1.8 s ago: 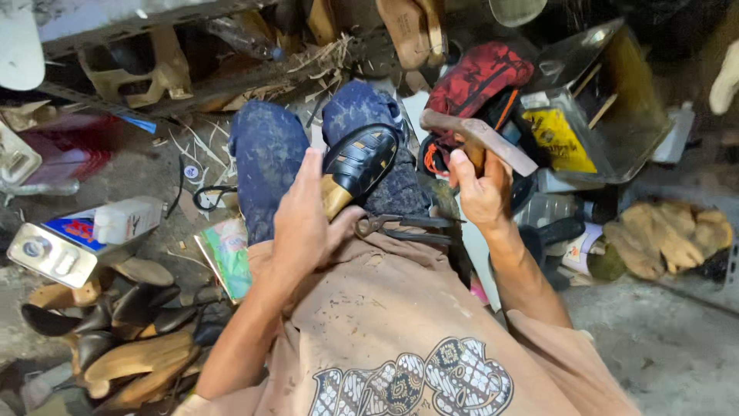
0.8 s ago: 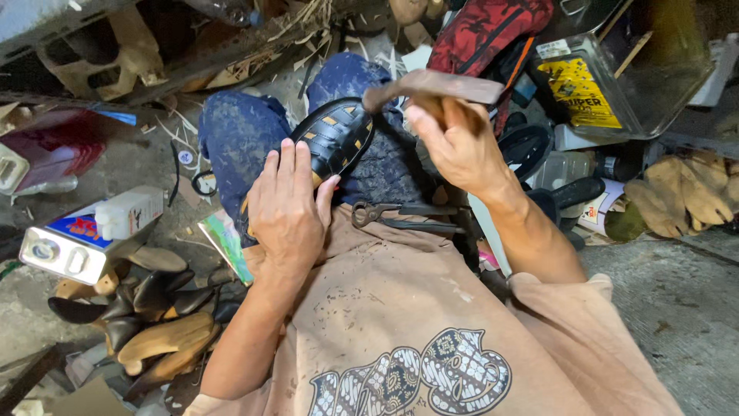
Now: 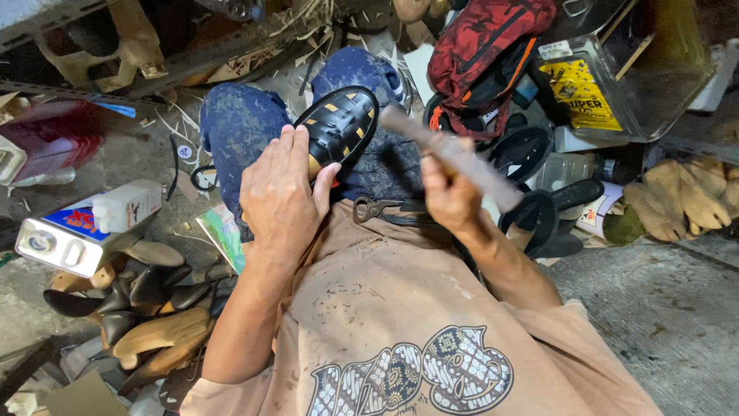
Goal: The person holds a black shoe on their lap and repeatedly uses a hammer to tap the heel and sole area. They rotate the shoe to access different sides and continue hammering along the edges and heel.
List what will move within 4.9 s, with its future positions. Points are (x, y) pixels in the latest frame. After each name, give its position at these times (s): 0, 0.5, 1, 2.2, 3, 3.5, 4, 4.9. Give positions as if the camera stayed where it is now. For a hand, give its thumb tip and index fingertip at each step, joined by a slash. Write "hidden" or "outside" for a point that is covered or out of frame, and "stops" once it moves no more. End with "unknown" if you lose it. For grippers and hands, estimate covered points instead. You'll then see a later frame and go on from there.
black shoe on wooden last: (321, 148) (318, 152) (292, 151) (266, 131) (267, 137) (294, 264) (325, 261) (324, 256)
wooden-handled hammer: (450, 164) (425, 114) hidden outside outside (340, 165) (343, 372) (305, 370)
left hand: (339, 161)/(303, 129) (355, 194)/(337, 163) (296, 178)/(284, 152) (222, 132)/(265, 96) (250, 120)/(277, 101) (264, 263)/(284, 235) (294, 259)/(300, 231) (305, 261)/(302, 232)
right hand: (423, 160)/(433, 151) (399, 90)/(393, 75) unknown

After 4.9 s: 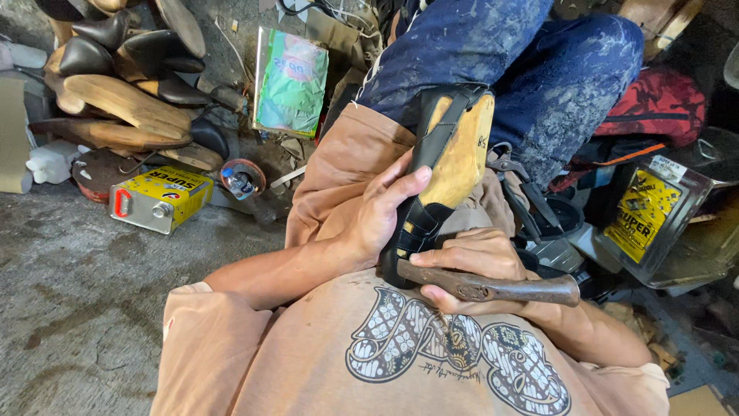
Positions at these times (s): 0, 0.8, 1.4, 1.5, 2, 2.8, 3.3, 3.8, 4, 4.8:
black shoe on wooden last: (439, 179) (438, 180) (451, 64) (457, 35) (439, 26) (483, 103) (489, 69) outside (463, 44) (469, 60)
wooden-handled hammer: (485, 287) (478, 284) (718, 180) outside outside outside stops
metal pincers: (522, 192) (522, 192) (522, 192) (522, 192) (522, 192) (518, 200) (568, 165) (570, 160) (565, 158) (568, 153)
left hand: (428, 170)/(427, 139) (428, 170)/(425, 139) (404, 35)/(493, 12) (408, 15)/outside outside (441, 75)/(526, 48) (453, 33)/(532, 24) outside outside (419, 0)/(516, 23)
right hand: (425, 285)/(414, 262) (417, 284)/(406, 262) (698, 107)/(688, 97) outside outside (524, 198)/(530, 187) (541, 159)/(528, 144) (541, 156)/(526, 144) stops

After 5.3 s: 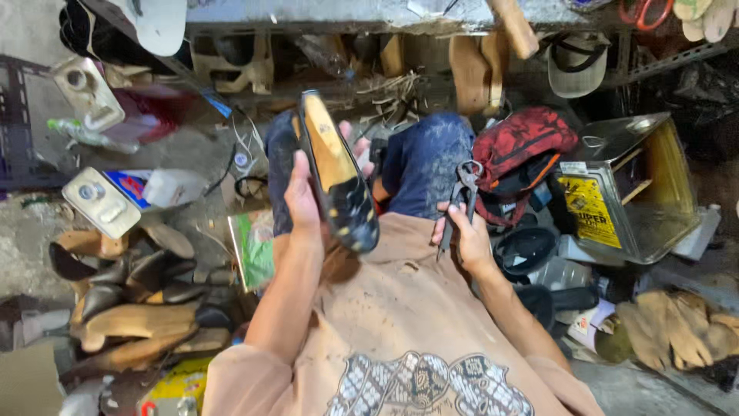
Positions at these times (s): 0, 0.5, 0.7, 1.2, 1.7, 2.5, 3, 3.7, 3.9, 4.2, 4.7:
black shoe on wooden last: (336, 173) (351, 162) (352, 164) (355, 167) (365, 187) (353, 149) (355, 157) (380, 160) (379, 160) (375, 155) (383, 163)
metal pincers: (460, 203) (463, 199) (463, 200) (464, 200) (454, 200) (404, 124) (401, 134) (413, 203) (412, 203) (487, 205) (410, 206)
left hand: (288, 147)/(331, 122) (318, 139)/(352, 121) (319, 139)/(352, 124) (324, 144)/(356, 127) (338, 163)/(386, 160) (333, 139)/(306, 117) (329, 155)/(306, 132) (357, 191)/(350, 166) (357, 192)/(349, 167) (348, 186)/(340, 162) (362, 192)/(355, 167)
right hand: (453, 206)/(442, 204) (454, 204)/(442, 202) (454, 203)/(442, 201) (454, 203)/(442, 200) (419, 221)/(430, 199) (374, 155)/(390, 129) (393, 136)/(393, 123) (417, 218)/(410, 204) (418, 220)/(418, 211) (479, 236)/(473, 218) (415, 221)/(405, 205)

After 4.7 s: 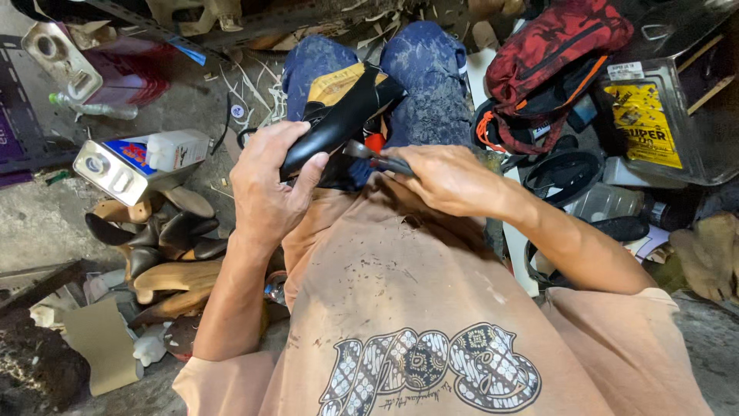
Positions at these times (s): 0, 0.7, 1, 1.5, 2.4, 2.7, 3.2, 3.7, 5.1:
black shoe on wooden last: (342, 116) (341, 115) (335, 116) (343, 113) (335, 120) (340, 127) (338, 127) (339, 137) (355, 127)
metal pincers: (387, 162) (385, 159) (386, 156) (390, 163) (384, 159) (395, 175) (389, 173) (457, 190) (417, 198)
left hand: (321, 154)/(308, 126) (316, 143)/(304, 118) (313, 147)/(302, 121) (324, 144)/(311, 117) (318, 162)/(307, 135) (324, 170)/(311, 142) (326, 171)/(311, 143) (311, 171)/(300, 145) (318, 159)/(306, 134)
right hand: (399, 177)/(389, 159) (396, 175)/(387, 156) (399, 175)/(403, 172) (408, 185)/(389, 153) (409, 178)/(397, 151) (416, 194)/(408, 167) (416, 187)/(407, 161) (456, 220)/(436, 202) (427, 206)/(419, 183)

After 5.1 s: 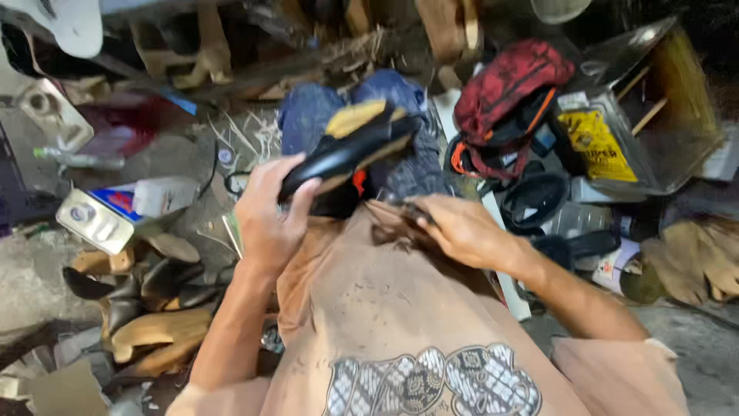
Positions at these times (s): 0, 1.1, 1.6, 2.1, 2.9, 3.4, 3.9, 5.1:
black shoe on wooden last: (350, 144) (337, 155) (342, 158) (336, 157) (336, 162) (338, 132) (350, 126) (346, 138)
metal pincers: (410, 210) (393, 220) (387, 211) (384, 234) (373, 215) (397, 205) (379, 178) (370, 197)
left hand: (317, 175)/(306, 152) (327, 190)/(319, 168) (336, 202)/(327, 180) (316, 199)/(312, 174) (317, 207)/(313, 180) (289, 172)/(289, 142) (330, 152)/(328, 141) (322, 179)/(315, 152)
right hand: (420, 216)/(410, 196) (409, 224)/(394, 205) (413, 230)/(397, 211) (411, 238)/(387, 218) (391, 217)/(381, 217) (402, 227)/(399, 214) (390, 200)/(386, 185) (374, 210)/(371, 195)

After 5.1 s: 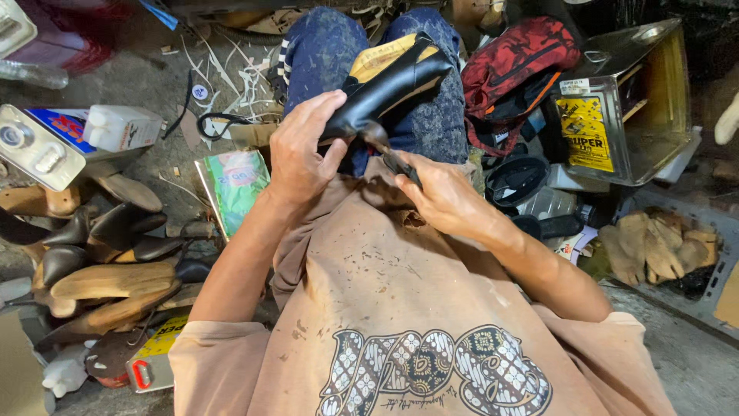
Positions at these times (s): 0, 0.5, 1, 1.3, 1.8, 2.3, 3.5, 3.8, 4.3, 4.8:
black shoe on wooden last: (381, 89) (381, 80) (377, 63) (378, 68) (386, 72) (385, 73) (385, 68) (388, 71) (391, 69) (385, 72)
metal pincers: (395, 158) (390, 137) (385, 126) (387, 134) (393, 145) (396, 147) (402, 113) (389, 126) (401, 143) (418, 106)
left hand: (345, 132)/(346, 99) (349, 122)/(344, 88) (341, 106)/(339, 73) (346, 112)/(341, 78) (353, 132)/(348, 83) (358, 97)/(343, 75) (349, 104)/(349, 70) (353, 102)/(354, 70) (373, 96)/(354, 71) (360, 107)/(354, 72)
right hand: (401, 173)/(393, 158) (402, 163)/(397, 147) (394, 145)/(391, 140) (391, 152)/(394, 145) (402, 157)/(399, 148) (406, 170)/(394, 149) (419, 132)/(417, 138) (409, 149)/(405, 129) (409, 159)/(410, 162) (413, 137)/(420, 104)

